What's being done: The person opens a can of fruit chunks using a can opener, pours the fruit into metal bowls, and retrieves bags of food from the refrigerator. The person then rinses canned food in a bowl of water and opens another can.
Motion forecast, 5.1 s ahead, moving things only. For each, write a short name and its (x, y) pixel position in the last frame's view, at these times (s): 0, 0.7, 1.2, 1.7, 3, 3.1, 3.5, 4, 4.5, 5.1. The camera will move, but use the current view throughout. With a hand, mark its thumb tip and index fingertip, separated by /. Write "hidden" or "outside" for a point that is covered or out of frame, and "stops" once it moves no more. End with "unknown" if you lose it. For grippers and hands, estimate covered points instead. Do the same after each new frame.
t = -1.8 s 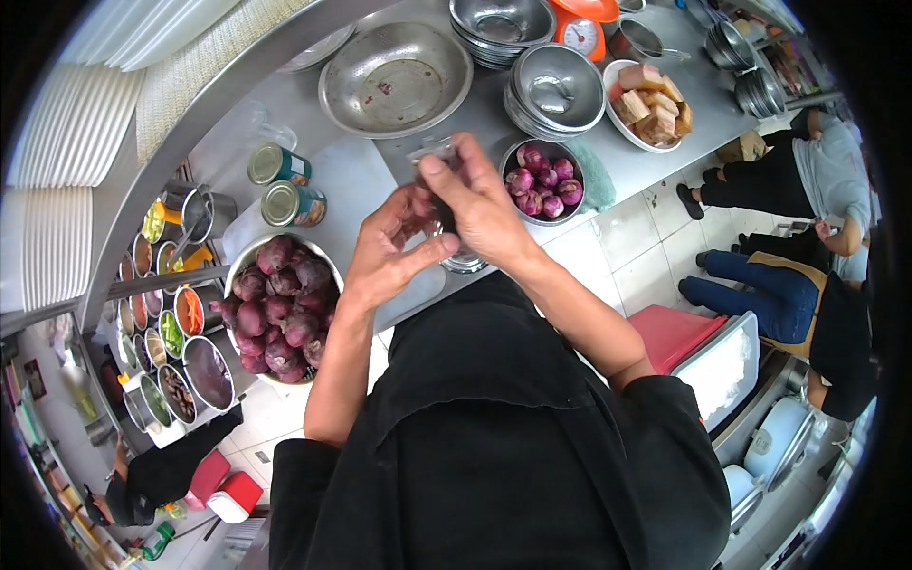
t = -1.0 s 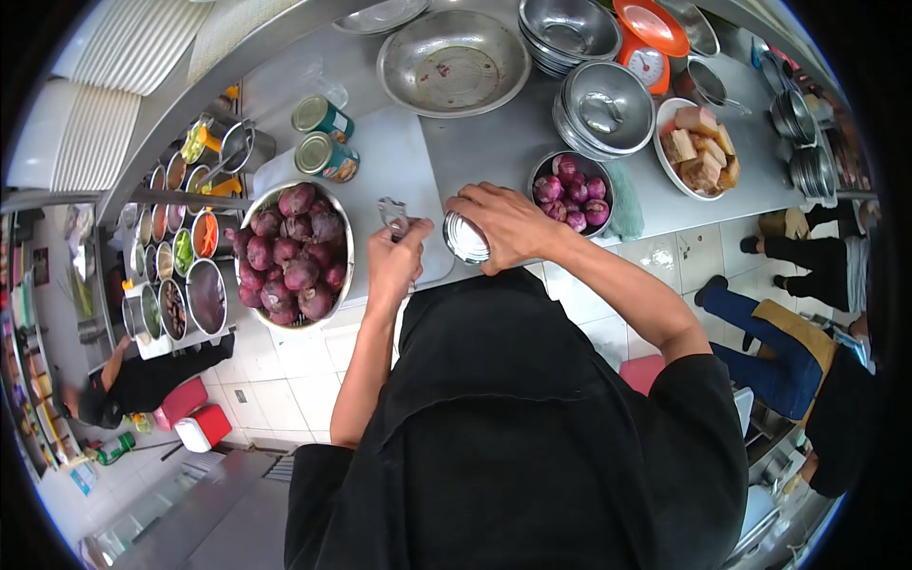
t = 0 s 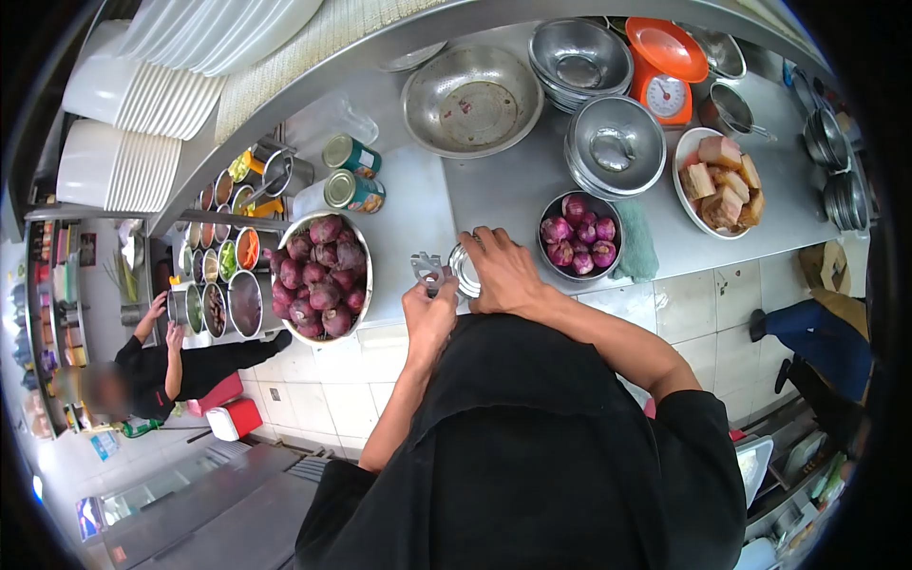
black-handled can opener: (429, 275) (401, 238) (401, 234) (400, 230) (296, 319) (291, 327) (281, 334) (287, 323) (295, 320) (302, 314)
large green-labelled fruit can: (469, 269) (459, 239) (460, 236) (465, 236) (346, 121) (340, 111) (323, 110) (324, 103) (314, 103) (302, 111)
left hand: (452, 278)/(454, 277) (436, 240)/(438, 238) (438, 235)/(441, 235) (431, 230)/(433, 241) (307, 308)/(319, 294) (301, 315)/(312, 301) (288, 322)/(297, 308) (293, 314)/(303, 302) (300, 314)/(308, 301) (307, 312)/(315, 302)
right hand: (483, 295)/(468, 238) (471, 269)/(456, 203) (469, 266)/(463, 200) (458, 271)/(491, 194) (352, 122)/(361, 71) (343, 116)/(351, 69) (330, 117)/(324, 87) (340, 113)/(324, 80) (340, 101)/(305, 75) (332, 113)/(297, 95)

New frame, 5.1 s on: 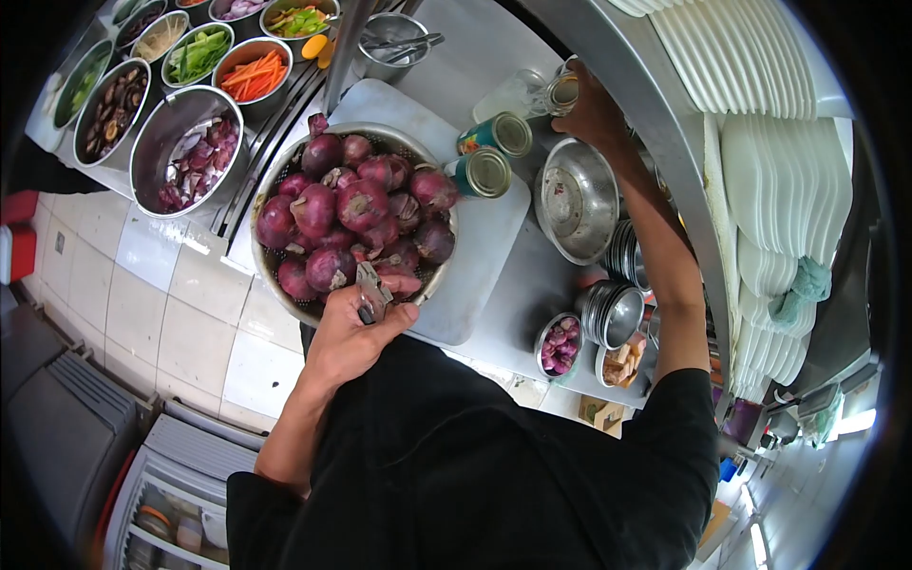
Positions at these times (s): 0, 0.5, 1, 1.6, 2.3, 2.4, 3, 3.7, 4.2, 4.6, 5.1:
black-handled can opener: (372, 294) (376, 294) (377, 305) (363, 310) (368, 311) (370, 311) (387, 315) (431, 106) hidden hidden hidden
large green-labelled fruit can: (569, 94) (566, 96) (562, 95) (564, 89) (571, 93) (571, 93) (587, 99) (563, 169) (541, 226) (506, 259) (485, 260)
clear drinking glass: (513, 95) (513, 95) (513, 95) (513, 95) (513, 95) (513, 95) (513, 95) (513, 95) (513, 95) (513, 95) (532, 109)
left hand: (412, 311)/(412, 294) (412, 312)/(409, 298) (407, 323)/(402, 327) (391, 329)/(388, 325) (395, 331)/(386, 334) (396, 331)/(386, 336) (408, 339)/(411, 310) (445, 143)/(422, 139) (523, 87)/(514, 52) (546, 121)/(551, 81) (525, 112)/(523, 86)
right hand: (562, 120)/(567, 66) (553, 116)/(555, 61) (557, 115)/(554, 65) (561, 111)/(556, 65) (562, 105)/(551, 65) (563, 106)/(552, 66) (562, 109)/(552, 66) (546, 120)/(563, 82) (544, 252)/(588, 246) (509, 281)/(554, 276) (481, 287)/(538, 271)

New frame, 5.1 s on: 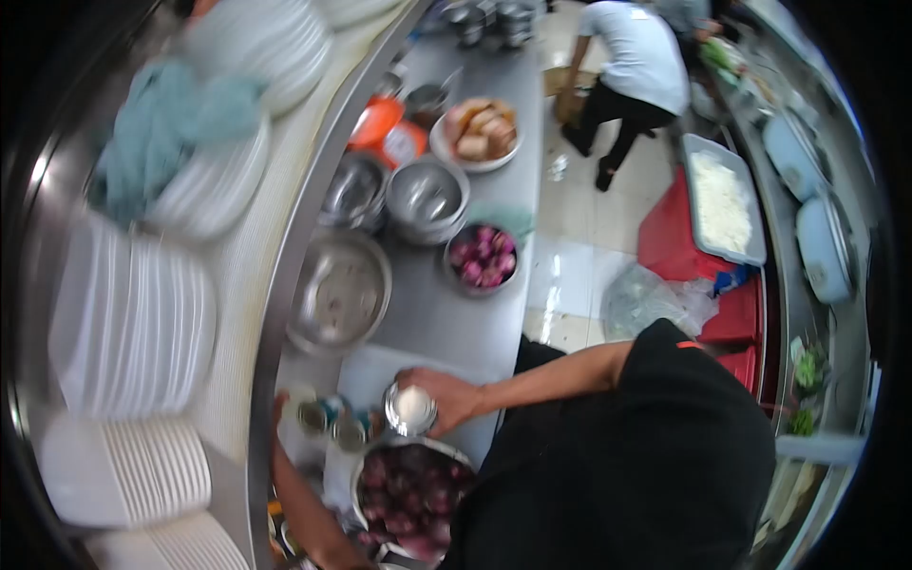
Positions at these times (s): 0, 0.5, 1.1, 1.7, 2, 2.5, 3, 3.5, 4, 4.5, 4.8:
black-handled can opener: hidden hidden (282, 328) (453, 255) (543, 235) (400, 290) (357, 338) (328, 422) (357, 476) (403, 492) (373, 497)
clear drinking glass: (287, 386) (283, 368) (340, 335) (472, 284) (601, 252) (741, 239) (739, 219) (764, 211) hidden hidden hidden
left hand: (288, 391)/(270, 391) (272, 379)/(244, 378) (338, 342)/(307, 327) (505, 302)/(473, 265) (598, 281)/(552, 226) (461, 298)/(428, 277) (418, 334)/(390, 320) (365, 417)/(349, 431) (377, 474)/(381, 475) (413, 490)/(421, 489) (387, 497)/(396, 496)
right hand: (428, 434)/(397, 393) (424, 432)/(397, 387) (386, 368)/(369, 313) (467, 320)/(472, 271) (587, 278)/(605, 240) (717, 238)/(738, 240) (722, 227)/(736, 229) (753, 201)/(774, 224) (452, 416)/(397, 398) (425, 437)/(383, 430) (422, 437)/(386, 428)

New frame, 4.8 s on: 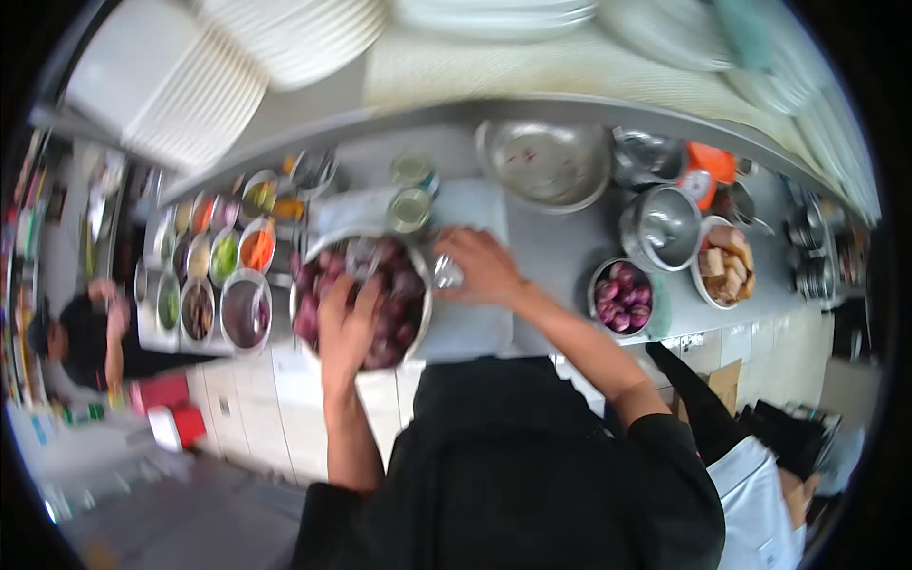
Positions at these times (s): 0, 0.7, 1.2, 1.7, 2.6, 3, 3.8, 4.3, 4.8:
black-handled can opener: (361, 265) (451, 64) (420, 69) (420, 69) (420, 69) (420, 69) (420, 69) hidden hidden
large green-labelled fruit can: (450, 269) (452, 268) (461, 272) (463, 271) (468, 263) stops
left hand: (372, 283)/(375, 291) (426, 76)/(451, 50) (462, 321)/(423, 275) (496, 288)/(438, 261) (503, 279)/(438, 270) (498, 326)/(447, 293) (439, 391)/(428, 356) (400, 486)/(387, 486) outside
right hand: (440, 293)/(439, 252) (445, 290)/(446, 255) (442, 258)/(444, 249) (467, 257)/(471, 247) (545, 227)/(548, 205) (483, 282)/(487, 265) (354, 466)/(329, 418) (306, 554)/(302, 545) (413, 423)/(411, 409)

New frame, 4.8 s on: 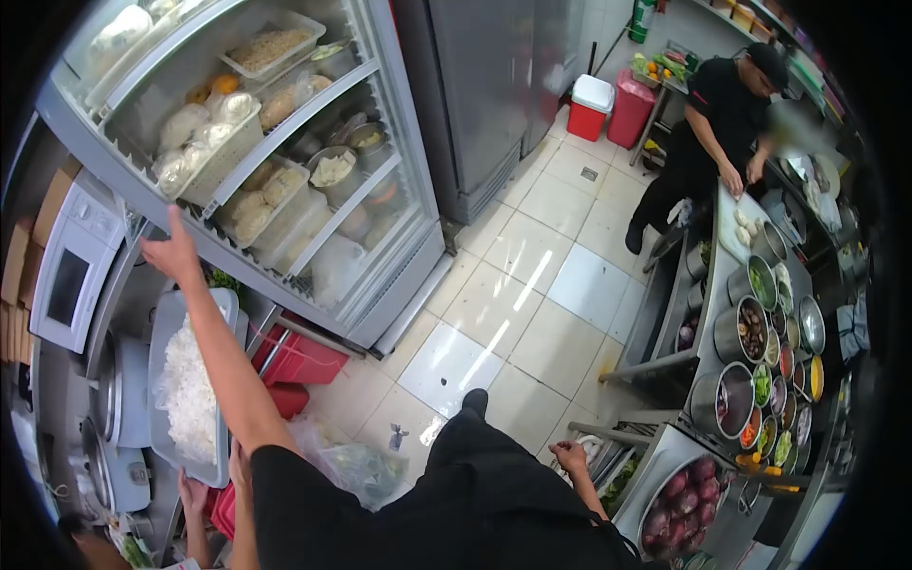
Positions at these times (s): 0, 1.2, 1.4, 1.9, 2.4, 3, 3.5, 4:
glass refrigerator door: (264, 157) (350, 141) (542, 51) (533, 77) (540, 87) (532, 92) (622, 67) (626, 175)
cylindrical steel container: (369, 144) (369, 144) (369, 144) (367, 132) (367, 129) (378, 107) (536, 196) (719, 359)
left hand: (173, 208)/(140, 236) (285, 265)/(316, 274) (388, 226)/(375, 229) (386, 144)/(368, 140) (376, 146)/(371, 148) (378, 142)/(377, 135) (505, 225)/(506, 220) (679, 350)/(681, 339)
right hand: (549, 449)/(558, 450) (489, 356)/(484, 280) (511, 323)/(546, 257) (634, 172)/(657, 181) (649, 161)/(666, 169) (648, 161)/(661, 180) (624, 190)/(635, 191) (594, 435)/(589, 444)

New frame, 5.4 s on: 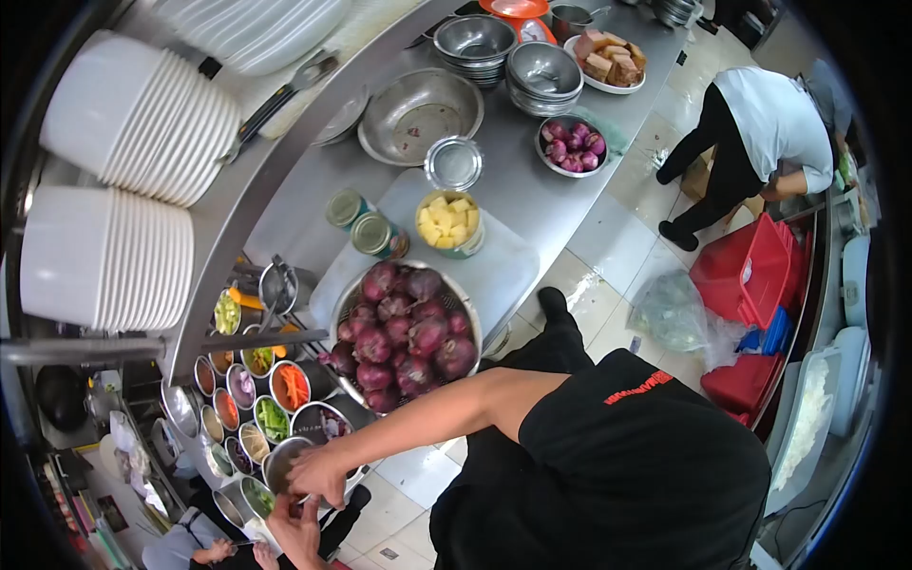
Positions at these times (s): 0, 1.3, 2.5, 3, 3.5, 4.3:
cylindrical steel container: (292, 469) (573, 216) (547, 170) (571, 187) (586, 159) (532, 165)
small steel mixing bowl: (544, 71) (544, 71) (540, 74) (589, 114) (549, 154) (561, 161)
small steel bowl of peeled onions: (571, 145) (595, 144) (604, 110) stops
left hand: (315, 500)/(304, 500) (588, 263)/(572, 271) (566, 206)/(547, 207) (590, 230)/(571, 232) (559, 162)/(553, 181) (492, 177)/(523, 165)
right hand: (344, 503)/(301, 494) (619, 124)/(623, 125) (567, 59)/(570, 53) (618, 105)/(619, 105) (580, 155)/(588, 164) (580, 155)/(583, 168)

